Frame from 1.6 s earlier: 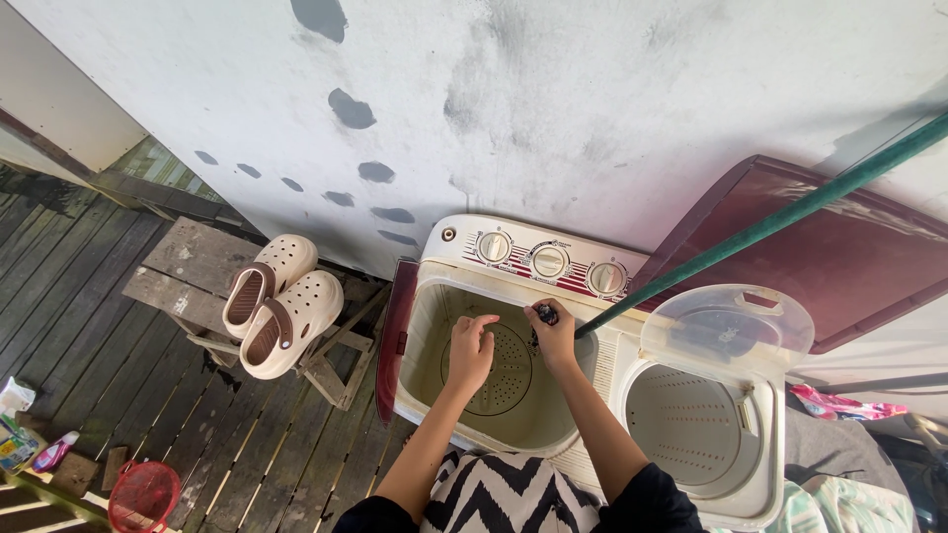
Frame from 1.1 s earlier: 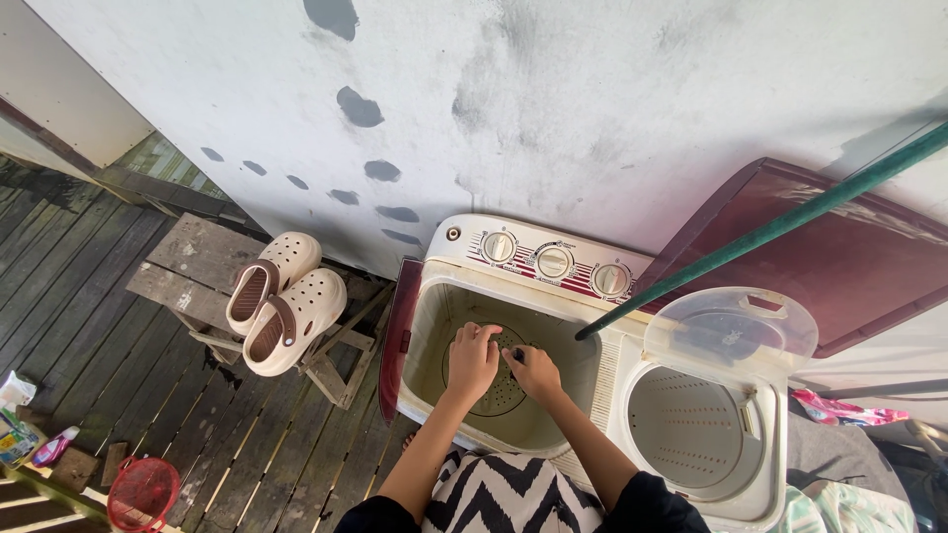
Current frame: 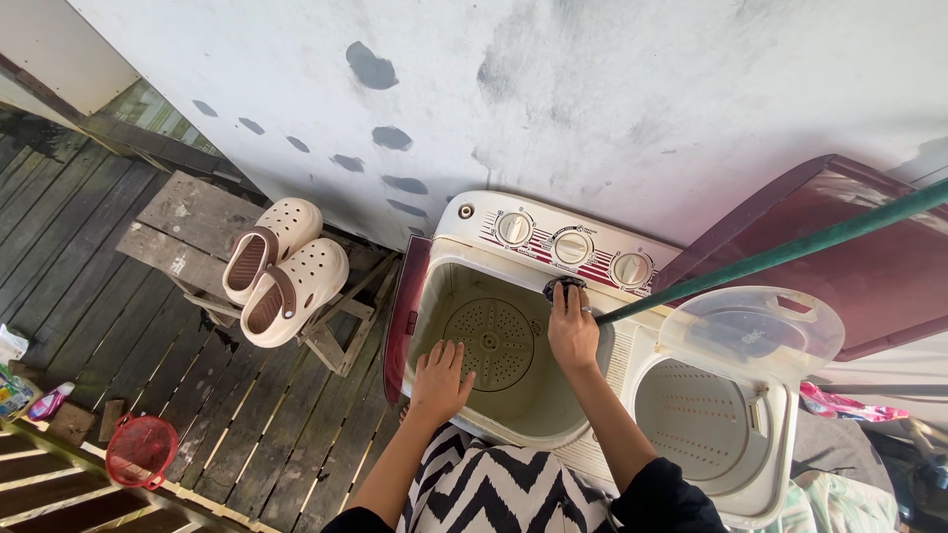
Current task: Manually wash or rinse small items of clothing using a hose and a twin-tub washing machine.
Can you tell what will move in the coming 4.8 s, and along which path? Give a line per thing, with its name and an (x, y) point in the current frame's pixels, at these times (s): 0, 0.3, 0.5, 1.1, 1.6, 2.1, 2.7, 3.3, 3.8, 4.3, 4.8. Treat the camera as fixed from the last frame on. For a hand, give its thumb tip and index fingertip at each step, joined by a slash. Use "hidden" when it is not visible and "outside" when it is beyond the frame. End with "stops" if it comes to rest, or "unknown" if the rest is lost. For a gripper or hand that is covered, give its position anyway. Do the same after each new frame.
dark patterned cloth: (563, 287) (557, 292) (553, 292) (436, 270) (477, 227) (444, 269) (434, 249) (454, 272) (548, 245) (512, 275) (562, 274)
right hand: (555, 309)/(560, 285) (561, 310)/(558, 289) (557, 309)/(556, 290) (446, 291)/(430, 280) (487, 245)/(480, 227) (467, 282)/(453, 268) (440, 239)/(440, 217) (472, 279)/(458, 264) (557, 250)/(562, 229) (525, 273)/(524, 269) (571, 283)/(567, 265)

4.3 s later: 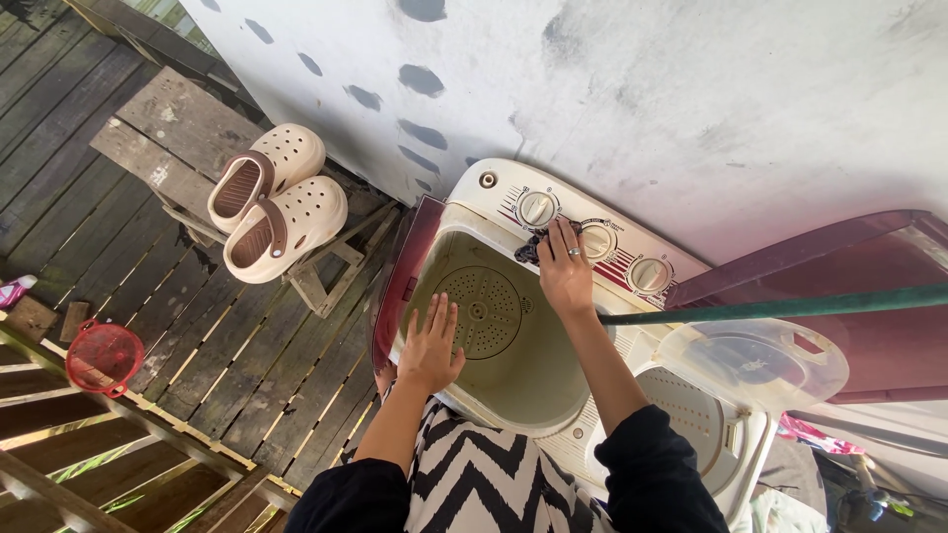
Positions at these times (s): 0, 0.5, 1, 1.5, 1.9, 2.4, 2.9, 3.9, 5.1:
dark patterned cloth: (533, 247) (588, 256) (582, 255) (557, 278) (511, 249) (554, 279) (572, 287) (575, 289) (555, 292)
right hand: (548, 247)/(547, 243) (594, 267)/(597, 248) (594, 274)/(610, 248) (564, 286)/(582, 285) (514, 260)/(525, 254) (569, 285)/(568, 270) (572, 306)/(584, 280) stops

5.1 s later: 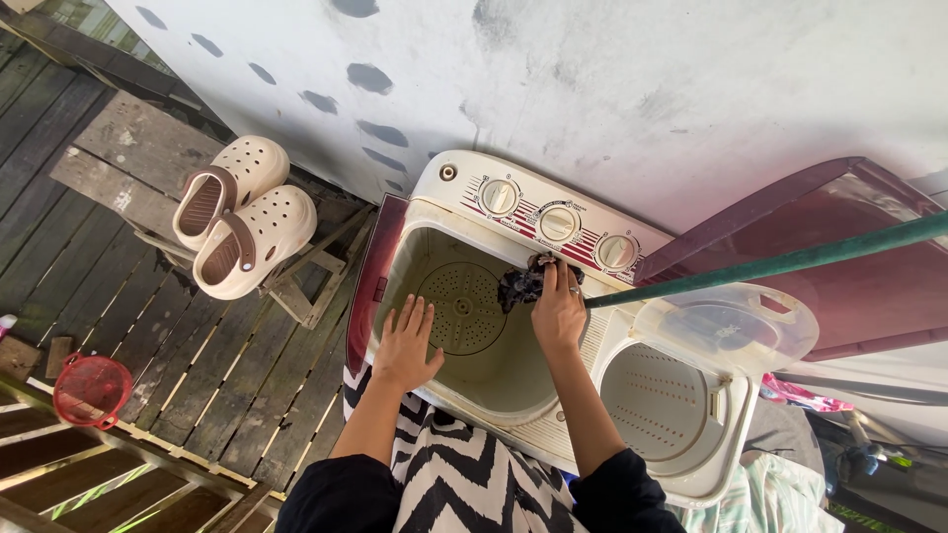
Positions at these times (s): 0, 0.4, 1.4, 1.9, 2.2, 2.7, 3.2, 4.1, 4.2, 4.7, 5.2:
dark patterned cloth: (526, 283) (544, 274) (516, 267) (524, 280) (474, 263) (436, 230) (412, 244) (394, 274) stops
right hand: (546, 296)/(553, 263) (547, 295)/(552, 266) (515, 285)/(516, 256) (540, 275)/(545, 263) (495, 248)/(496, 230) (443, 260)/(425, 229) (423, 264)/(411, 253) (410, 272)/(390, 257) (405, 270)/(389, 247) (406, 269)/(397, 246) (403, 279)/(395, 244)

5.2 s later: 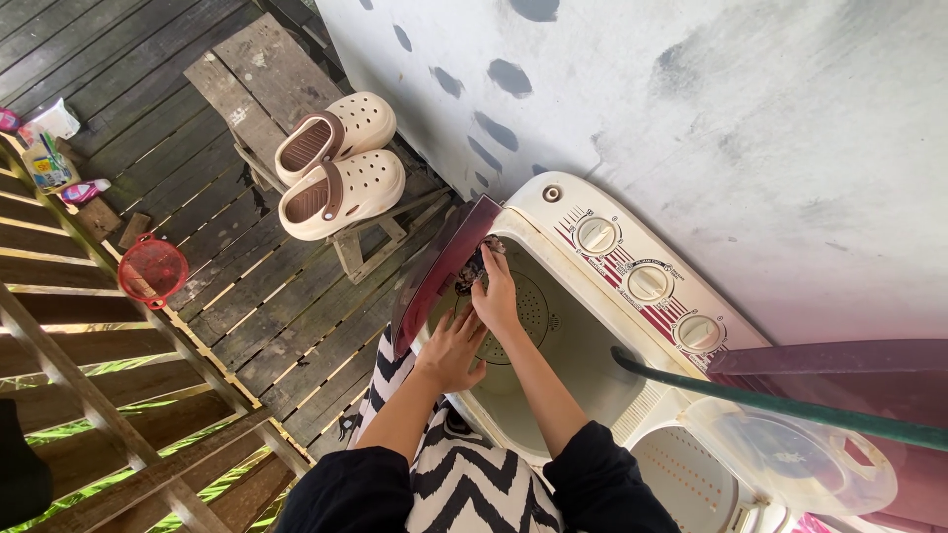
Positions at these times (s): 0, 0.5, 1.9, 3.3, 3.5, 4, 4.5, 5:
dark patterned cloth: (477, 266) (471, 283) (485, 255) (488, 341) (488, 331) (492, 322) (485, 319) (455, 314)
small maroon wash tub lid: (443, 271) (443, 271) (443, 271) (443, 271) (459, 253) (460, 252) (465, 240) (466, 244)
left hand: (481, 365)/(483, 318) (482, 366)/(484, 316) (482, 364)/(483, 313) (488, 330)/(478, 326) (433, 327)/(410, 281) (431, 320)/(414, 279) (425, 300)/(416, 268) (425, 311)/(418, 271)
right hand: (479, 279)/(484, 243) (480, 271)/(483, 245) (496, 274)/(476, 256) (494, 347)/(492, 316) (500, 336)/(498, 310) (502, 323)/(501, 299) (495, 321)/(492, 297) (464, 311)/(450, 287)

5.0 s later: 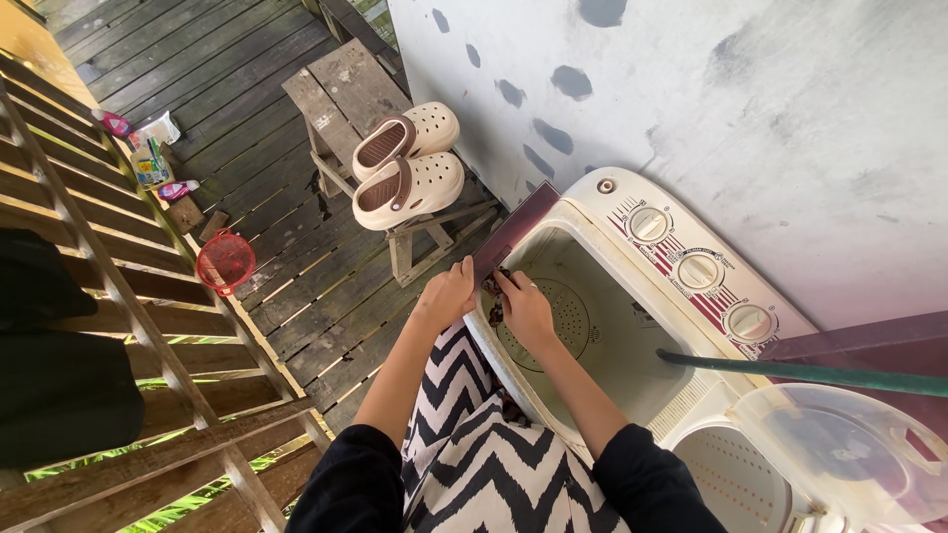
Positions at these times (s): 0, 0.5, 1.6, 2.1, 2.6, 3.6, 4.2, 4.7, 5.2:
dark patterned cloth: (498, 298) (486, 291) (491, 284) (490, 321) (496, 250) (524, 331) (519, 371) (568, 408) (598, 424)
left hand: (469, 296)/(465, 258) (462, 307)/(463, 258) (464, 309)/(463, 257) (469, 306)/(465, 255) (474, 309)/(464, 277) (472, 295)/(460, 257) (528, 308)/(540, 291) (537, 334)/(552, 319) (543, 359)/(556, 343)
right hand: (506, 296)/(495, 272) (495, 311)/(475, 291) (492, 303)/(483, 284) (508, 340)/(487, 325) (480, 277)/(473, 264) (536, 330)/(533, 317) (514, 382)/(513, 363) (575, 454)/(568, 438) (603, 483)/(602, 473)

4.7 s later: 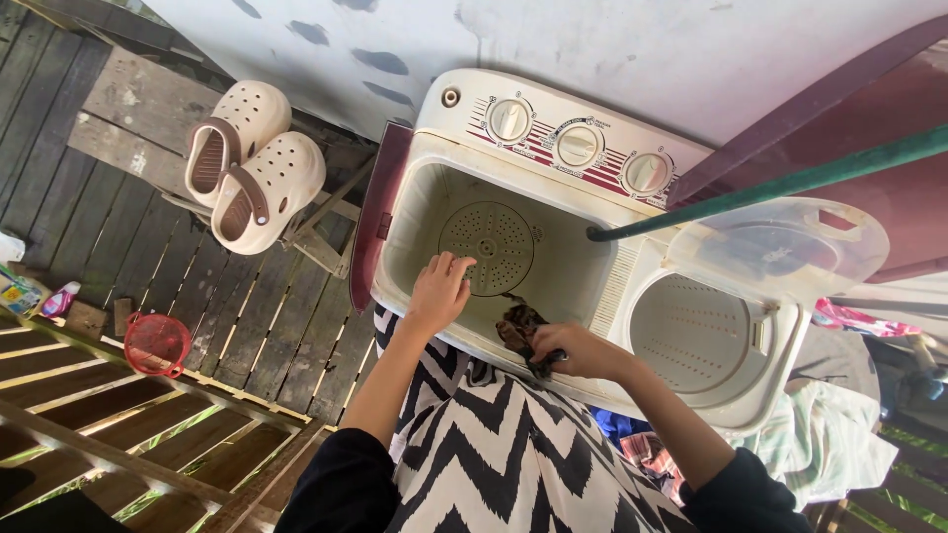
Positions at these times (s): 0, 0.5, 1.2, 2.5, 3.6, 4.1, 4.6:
dark patterned cloth: (524, 333) (557, 333) (544, 337) (531, 327) (579, 292) (522, 342) (544, 339)
left hand: (466, 282)/(471, 261) (485, 299)/(489, 278) (485, 298)/(485, 279) (482, 297)/(481, 277) (481, 293)/(480, 272) (471, 290)/(469, 273) (453, 291)/(450, 280)
right hand: (548, 370)/(536, 360) (583, 381)/(579, 373) (578, 386)/(569, 379) (534, 364)/(530, 356) (612, 294)/(602, 289) (517, 342)/(511, 342) (566, 353)/(544, 330)

